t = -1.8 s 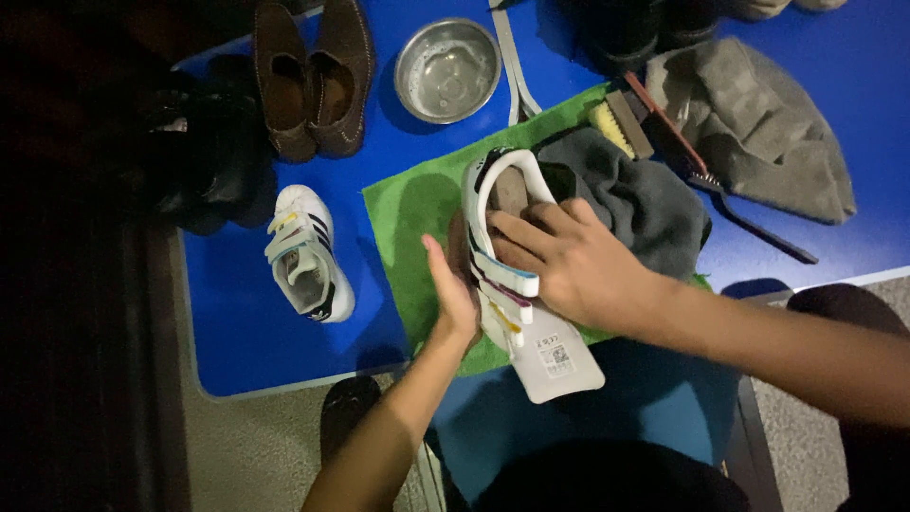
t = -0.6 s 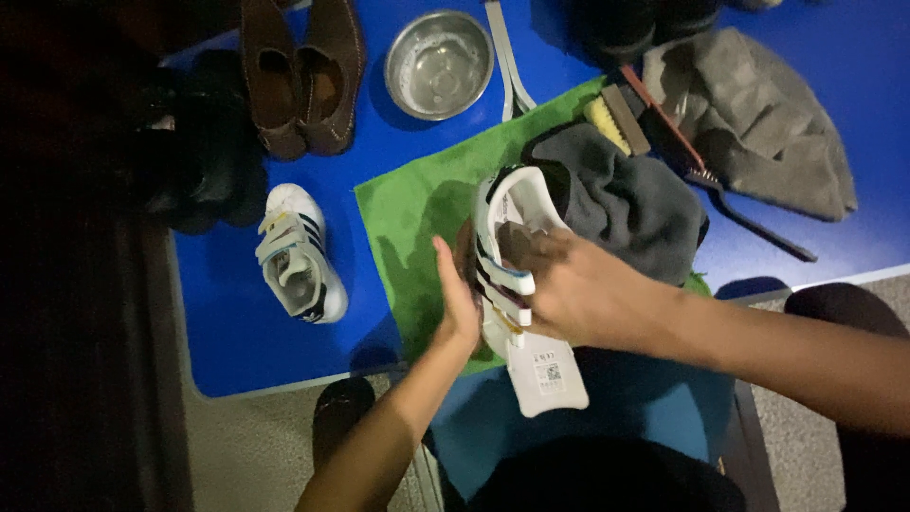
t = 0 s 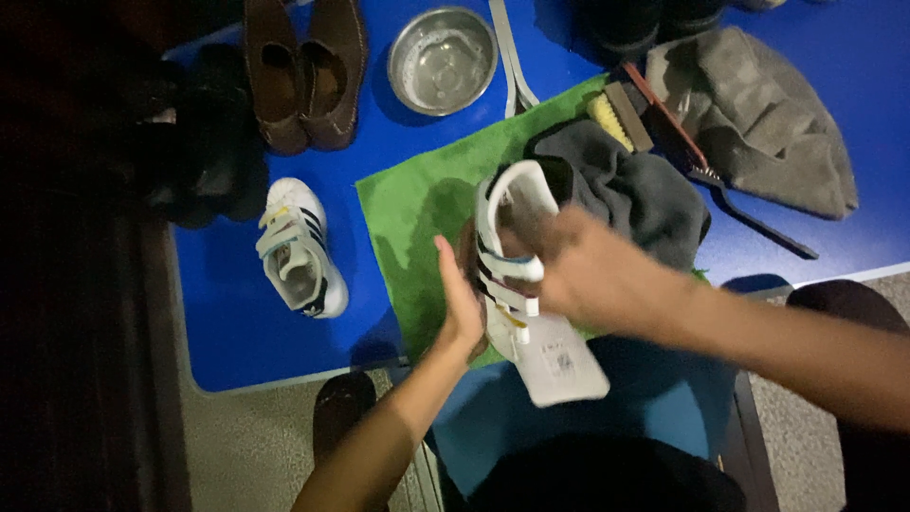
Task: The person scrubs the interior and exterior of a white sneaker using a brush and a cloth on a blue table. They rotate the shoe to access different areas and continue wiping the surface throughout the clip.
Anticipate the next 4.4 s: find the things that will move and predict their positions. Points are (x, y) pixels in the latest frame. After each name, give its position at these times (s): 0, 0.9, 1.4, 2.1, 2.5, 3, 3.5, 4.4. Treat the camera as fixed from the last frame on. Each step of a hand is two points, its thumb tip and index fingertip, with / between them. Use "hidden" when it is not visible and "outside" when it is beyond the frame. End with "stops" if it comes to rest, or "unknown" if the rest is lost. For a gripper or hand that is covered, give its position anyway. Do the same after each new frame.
wooden scrubbing brush: (522, 239) (533, 221) (525, 235) (515, 225) (511, 224) (515, 224) (524, 271) (510, 229)
left hand: (439, 228)/(479, 207) (443, 210)/(488, 197) (438, 209)/(467, 207) (421, 224)/(468, 213) (432, 222)/(468, 207) (429, 200)/(461, 223) (430, 222)/(476, 209) (437, 228)/(493, 202)
right hand: (507, 278)/(510, 263) (511, 276)/(523, 268) (531, 285)/(532, 277) (533, 258)/(545, 245) (507, 273)/(521, 262) (527, 267)/(540, 246) (508, 295)/(523, 284) (521, 267)/(531, 251)

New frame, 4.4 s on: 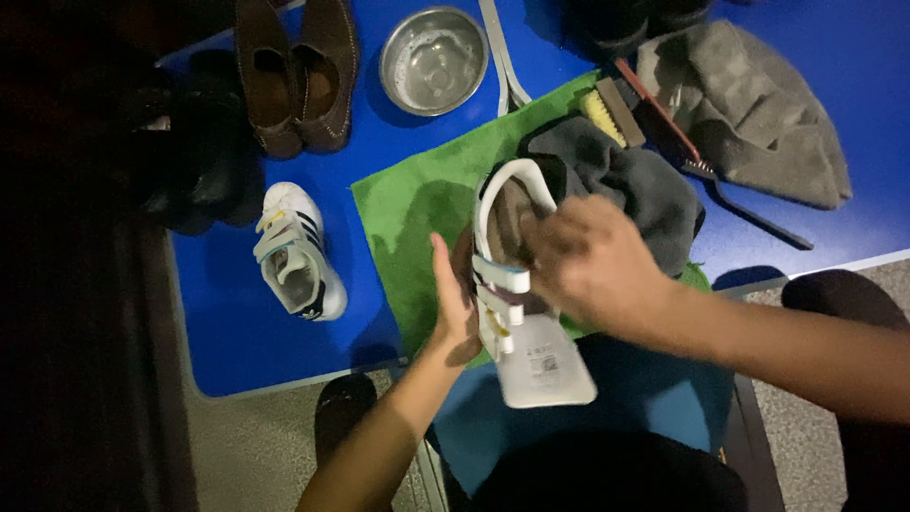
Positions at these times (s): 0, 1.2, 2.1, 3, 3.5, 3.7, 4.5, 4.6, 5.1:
white sneaker with velcro straps: (513, 276) (508, 268) (508, 276) (506, 284) (508, 278) (519, 282) (504, 266) (500, 260) (505, 266)
wooden scrubbing brush: (510, 230) (507, 223) (528, 275) (507, 235) (520, 274) (518, 228) (516, 269) (501, 220) (520, 260)
left hand: (438, 230)/(494, 204) (429, 224)/(486, 206) (465, 249)/(502, 250) (416, 239)/(463, 220) (419, 231)/(468, 217) (435, 235)/(495, 216) (420, 220)/(468, 210) (415, 220)/(465, 206) (425, 224)/(471, 211)
right hand: (521, 268)/(531, 252) (514, 259)/(539, 249) (514, 301)/(529, 284) (532, 284)/(543, 278) (522, 318)/(533, 312) (534, 277)/(549, 274) (515, 310)/(530, 295) (519, 270)/(539, 248) (519, 288)/(523, 283)

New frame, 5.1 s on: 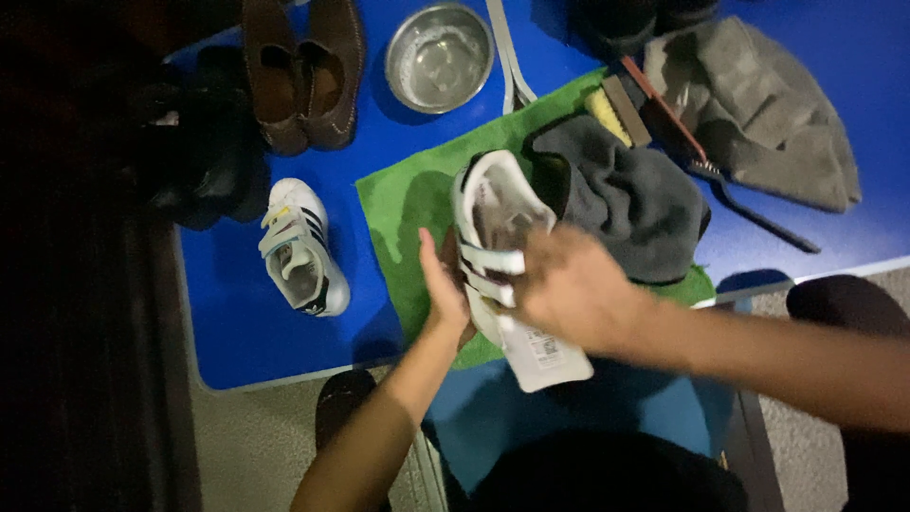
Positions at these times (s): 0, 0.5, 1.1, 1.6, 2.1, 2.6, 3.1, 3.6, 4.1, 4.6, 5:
white sneaker with velcro straps: (503, 265) (506, 262) (506, 256) (506, 265) (510, 276) (509, 275) (507, 268) (493, 257) (477, 281) (486, 280) (466, 270)
wooden scrubbing brush: (518, 259) (518, 247) (520, 254) (505, 218) (510, 239) (510, 239) (510, 229) (639, 85) (567, 168) (520, 223) (520, 223)
dark grey and yellow cloth: (626, 195) (626, 195) (626, 195) (626, 195) (626, 195) (626, 195) (626, 195) (626, 195) (626, 195) (592, 215) (589, 137)
left hand: (423, 223)/(470, 210) (428, 215)/(471, 213) (429, 213)/(478, 209) (426, 221)/(493, 203) (431, 231)/(497, 212) (429, 225)/(492, 203) (429, 221)/(484, 200) (384, 231)/(447, 197) (384, 253)/(457, 216) (390, 242)/(476, 216) (381, 243)/(457, 202)
right hand: (517, 287)/(521, 282) (536, 276)/(548, 276) (516, 281)/(533, 274) (519, 251)/(524, 227) (504, 313)/(496, 211) (508, 305)/(505, 195) (511, 263)/(506, 180) (615, 164)/(705, 31) (546, 256)/(532, 179) (581, 209)/(593, 164) (667, 93)/(637, 78)

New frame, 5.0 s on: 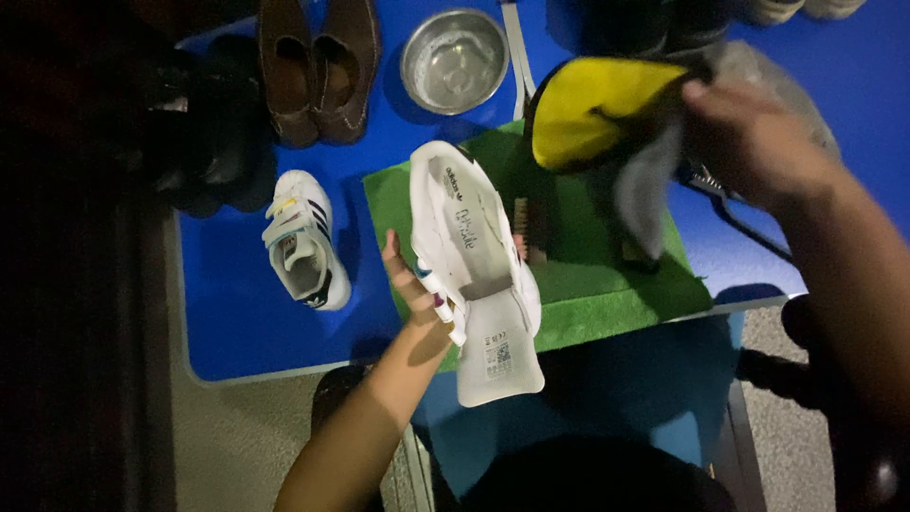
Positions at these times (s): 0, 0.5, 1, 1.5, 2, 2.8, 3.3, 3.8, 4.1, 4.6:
white sneaker with velcro straps: (475, 267) (496, 272) (504, 286) (506, 288) (506, 294) (509, 282) (497, 267) (503, 281) (507, 290) (532, 294)
dark grey and yellow cloth: (619, 135) (713, 158) (572, 298) (606, 271) (593, 261) (555, 267) (549, 234) (559, 239) (565, 241) (574, 255)
left hand: (393, 235)/(470, 200) (396, 242)/(463, 216) (412, 253)/(476, 242) (443, 250)/(481, 239) (464, 264)/(492, 251) (485, 290)/(481, 228) (436, 240)/(466, 213) (446, 247)/(478, 228) (466, 264)/(485, 238) (505, 280)/(519, 237)
right hand: (685, 103)/(654, 88) (807, 235)/(778, 213) (516, 323)/(482, 294) (523, 285)/(505, 243) (501, 321)/(496, 275) (527, 374)/(501, 277) (534, 315)/(564, 325) (540, 317)/(525, 283) (548, 314)/(519, 248) (549, 295)/(535, 249)

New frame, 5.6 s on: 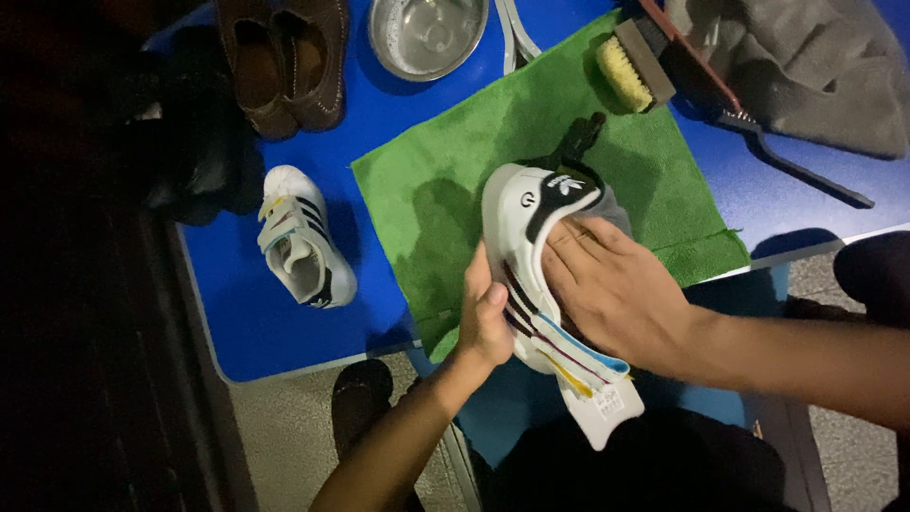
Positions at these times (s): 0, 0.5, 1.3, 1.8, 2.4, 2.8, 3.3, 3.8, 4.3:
white sneaker with velcro straps: (537, 284) (534, 275) (509, 276) (506, 288) (503, 249) (475, 217) (514, 264) (451, 247) (427, 214)
wooden scrubbing brush: hidden hidden hidden (504, 206) (504, 206) (504, 206) (504, 206) (504, 206) (503, 147)
dark grey and yellow cloth: (597, 228) (581, 262) (603, 208) (657, 183) (640, 203) stops
left hand: (501, 287)/(515, 217) (463, 233)/(506, 215) (425, 201)/(524, 214) (428, 201)/(515, 219) (426, 217)/(443, 180) (399, 219)/(451, 190) (445, 223)/(509, 202) (356, 202)/(423, 155) (355, 187)/(400, 157)
right hand: (549, 289)/(533, 246) (566, 351)/(560, 348) (655, 252)/(652, 242) (690, 122)/(669, 83) (564, 202)/(549, 193) (538, 269)/(545, 216) (561, 249)/(574, 268) (553, 241)/(535, 173) (525, 186)/(539, 94)

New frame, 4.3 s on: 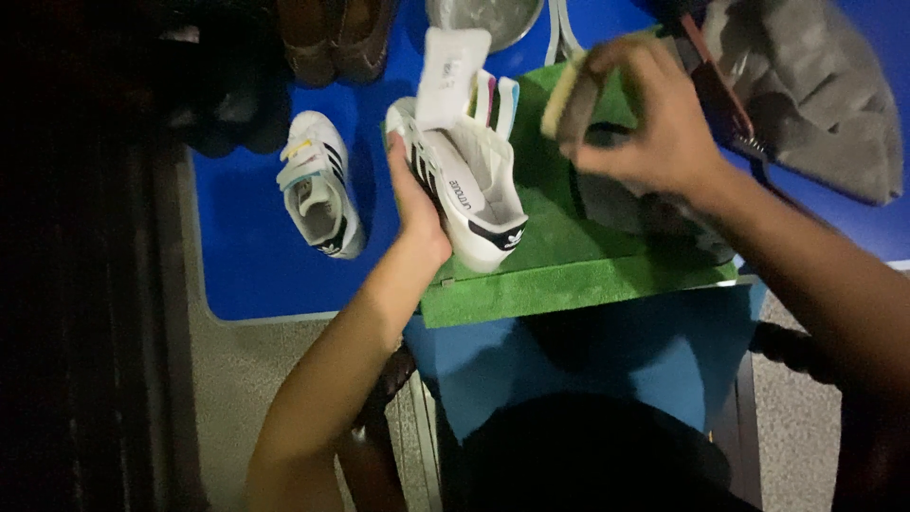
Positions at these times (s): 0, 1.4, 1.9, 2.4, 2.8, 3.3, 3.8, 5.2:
white sneaker with velcro straps: (458, 178) (457, 168) (448, 163) (467, 168) (487, 192) (488, 189) (506, 196) (511, 188)
wooden scrubbing brush: (572, 100) outside outside (452, 15) (484, 202) (498, 203) (519, 199) (527, 187)
left hand: (397, 137)/(440, 120) (400, 137)/(454, 120) (382, 132)/(433, 118) (411, 142)/(452, 122) (443, 153)/(493, 127) (443, 152)/(497, 138) (463, 145)/(516, 152) (468, 132)/(517, 146)
right hand: (564, 156)/(593, 72) outside outside (486, 85)/outside (509, 230)/(499, 180) (510, 204)/(494, 171) (546, 237)/(544, 244) (549, 206)/(543, 206)

